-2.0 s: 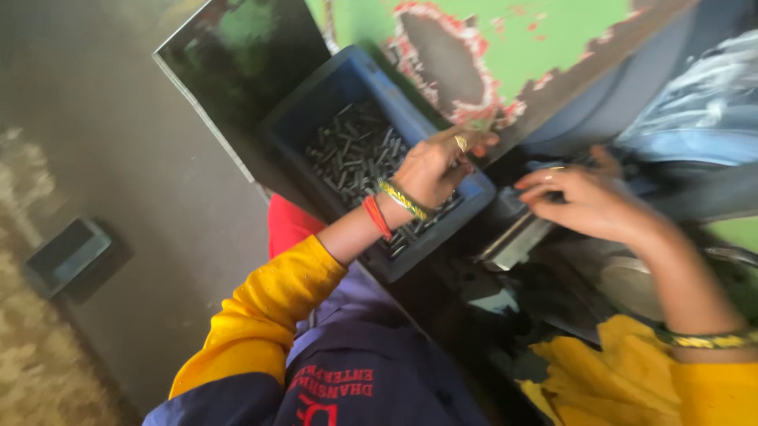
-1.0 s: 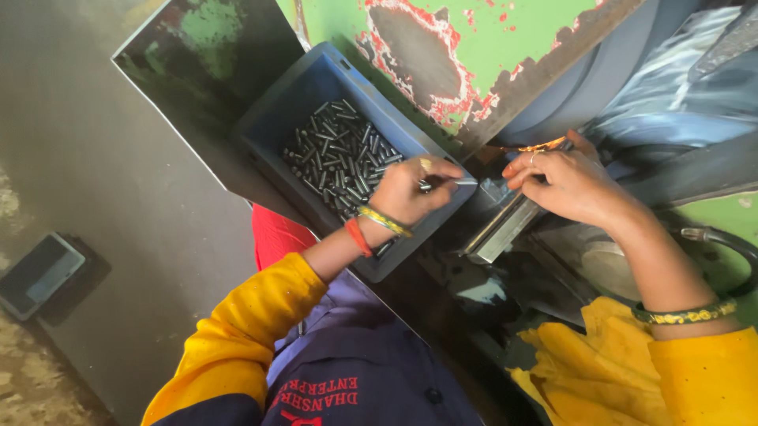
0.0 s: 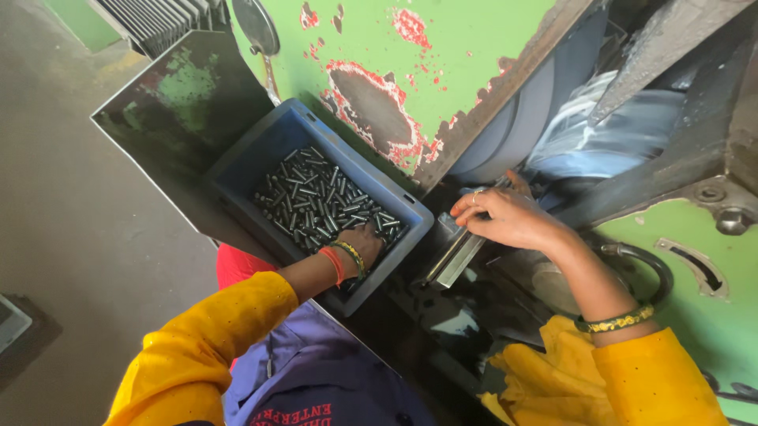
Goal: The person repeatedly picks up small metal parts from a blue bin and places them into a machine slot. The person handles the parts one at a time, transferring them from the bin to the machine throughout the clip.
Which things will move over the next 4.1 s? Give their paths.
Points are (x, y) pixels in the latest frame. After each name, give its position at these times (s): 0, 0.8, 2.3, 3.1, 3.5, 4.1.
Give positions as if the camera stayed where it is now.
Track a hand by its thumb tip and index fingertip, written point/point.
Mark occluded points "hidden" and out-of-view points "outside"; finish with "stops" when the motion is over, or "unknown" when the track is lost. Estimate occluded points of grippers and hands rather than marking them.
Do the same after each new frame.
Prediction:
small steel pin: hidden hidden hidden (461, 243) (458, 224) hidden
left hand: (371, 250)/(373, 247) (364, 263)/(362, 262) (340, 276)/(346, 268) (449, 253)/(453, 239) (418, 229)/(420, 212) (342, 273)/(350, 264)

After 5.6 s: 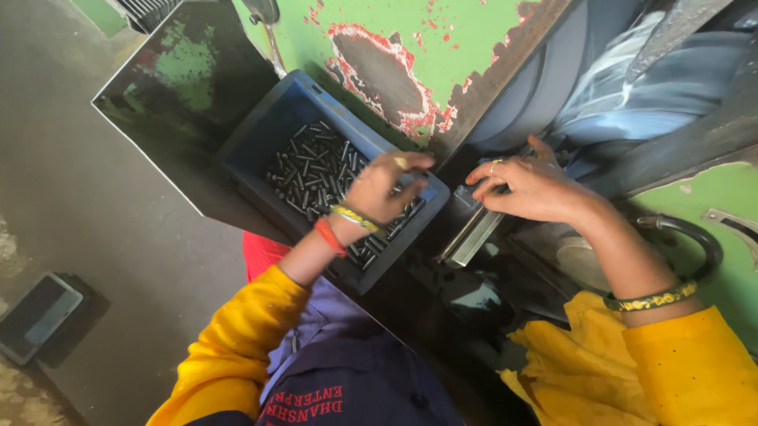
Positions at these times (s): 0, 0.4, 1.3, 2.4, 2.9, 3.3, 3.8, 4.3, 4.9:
left hand: (420, 184)/(427, 162) (345, 233)/(349, 229) (464, 209)/(484, 196) (395, 220)/(396, 209) (472, 215)/(479, 207) (406, 204)/(406, 195) (368, 237)/(375, 228) (375, 233)/(387, 223) (397, 204)/(402, 196)
right hand: (486, 203)/(471, 185) (487, 198)/(473, 186) (484, 192)/(474, 189) (493, 188)/(481, 183) (489, 189)/(478, 180) (484, 208)/(467, 189) (493, 203)/(477, 188) (493, 191)/(479, 181) (498, 188)/(485, 180)

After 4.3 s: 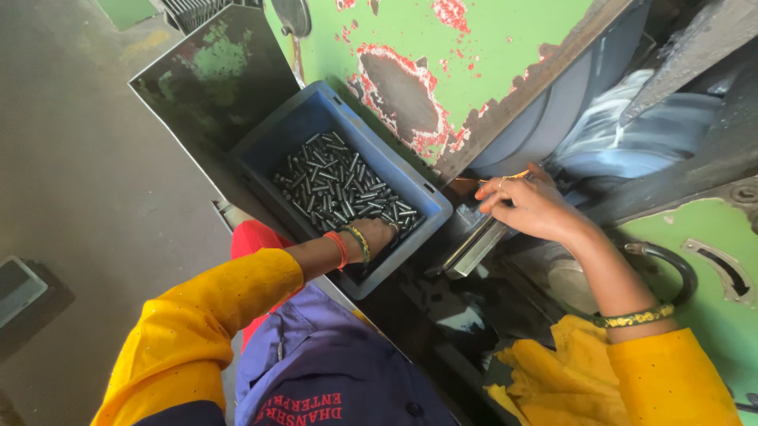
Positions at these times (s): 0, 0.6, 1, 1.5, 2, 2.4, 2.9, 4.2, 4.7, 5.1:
small steel pin: hidden (411, 213) (487, 224) hidden hidden hidden hidden hidden hidden hidden
small steel pin: hidden hidden hidden hidden hidden (430, 195) (479, 212) hidden hidden hidden
small steel pin: hidden hidden hidden hidden hidden hidden hidden (459, 208) (475, 221) hidden
left hand: (375, 241)/(387, 233) (404, 212)/(409, 205) (473, 232)/(480, 222) (390, 201)/(395, 190) (408, 214)/(408, 213) (418, 198)/(419, 190) (463, 213)/(472, 195) (450, 215)/(456, 204) (471, 221)/(475, 208) (416, 203)/(422, 198)

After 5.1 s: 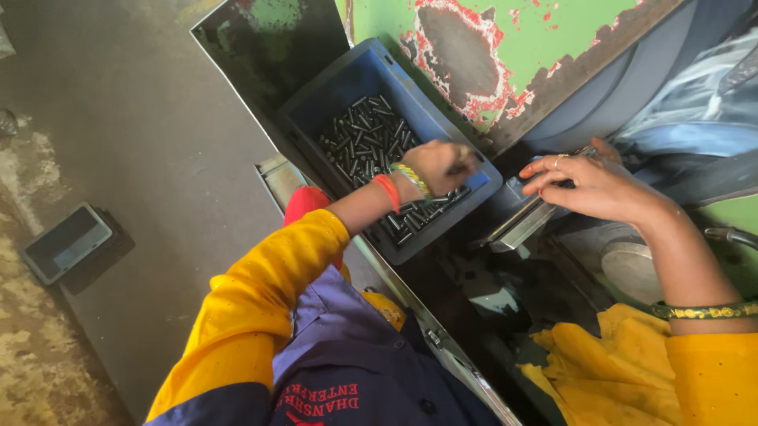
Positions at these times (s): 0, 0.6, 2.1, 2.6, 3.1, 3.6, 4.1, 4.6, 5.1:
left hand: (463, 175)/(470, 171) (444, 191)/(455, 188) (441, 170)/(449, 163) (451, 181)/(459, 176) (502, 206)/(512, 188) (512, 187)/(535, 174) (434, 189)/(437, 186) (508, 195)/(513, 183) (510, 181)/(523, 167)
right hand: (544, 195)/(527, 181) (551, 189)/(533, 182) (549, 190)/(532, 190) (553, 180)/(537, 175) (560, 173)/(545, 168) (537, 190)/(529, 169) (545, 185)/(530, 191) (560, 175)/(546, 168) (543, 189)/(535, 168)

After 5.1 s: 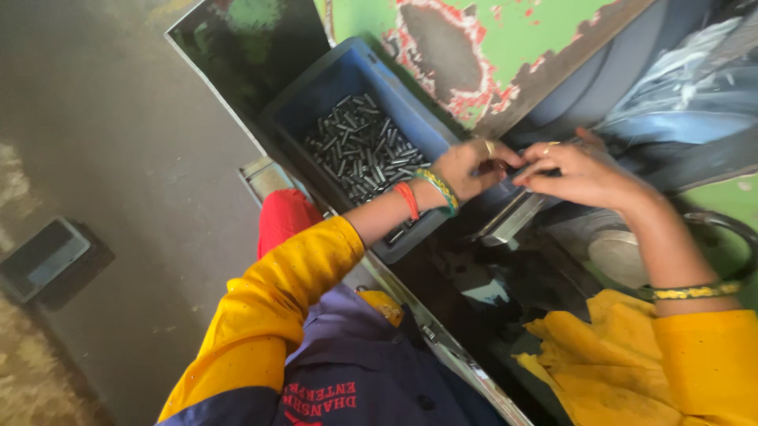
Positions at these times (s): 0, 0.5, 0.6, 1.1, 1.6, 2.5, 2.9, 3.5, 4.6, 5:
small steel pin: hidden hidden hidden hidden hidden (462, 159) (538, 186) hidden hidden hidden
left hand: (498, 176)/(510, 162) (410, 186)/(411, 183) (414, 181)/(416, 177) (511, 203)/(510, 191) (480, 173)/(491, 161) (456, 169)/(454, 157) (527, 196)/(528, 184) (436, 177)/(440, 161) (525, 194)/(525, 183) (449, 164)/(451, 158)
right hand: (531, 183)/(522, 163) (540, 174)/(527, 171) (542, 171)/(528, 178) (552, 165)/(535, 154) (537, 183)/(519, 162) (547, 170)/(531, 161) (552, 158)/(534, 155) (539, 179)/(523, 163) (533, 173)/(523, 166) (541, 183)/(534, 186)

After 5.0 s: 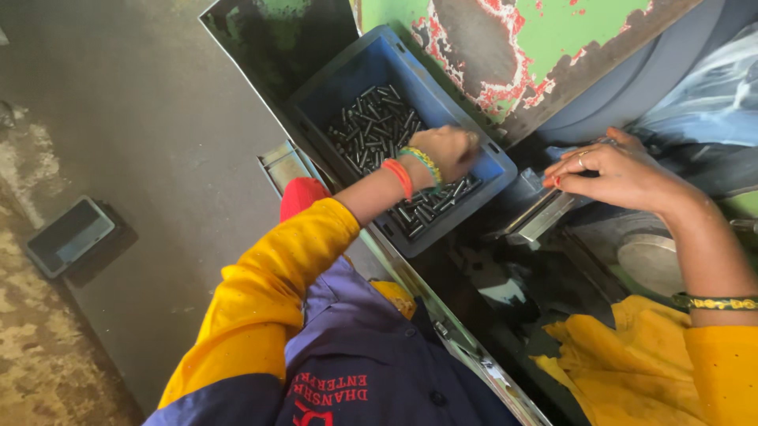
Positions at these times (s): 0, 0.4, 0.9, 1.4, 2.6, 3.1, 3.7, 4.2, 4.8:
left hand: (465, 163)/(467, 158) (429, 168)/(429, 161) (533, 204)/(541, 189) (535, 192)/(544, 184) (539, 202)/(534, 189) (526, 184)/(549, 161) (400, 177)/(402, 176) (468, 180)/(465, 174) (531, 194)/(542, 187)
right hand: (559, 186)/(551, 189) (564, 181)/(553, 185) (566, 177)/(554, 178) (543, 197)/(548, 189) (562, 176)/(554, 177) (552, 191)/(547, 190) (555, 185)/(547, 188) (559, 180)/(552, 186) (559, 171)/(546, 173)

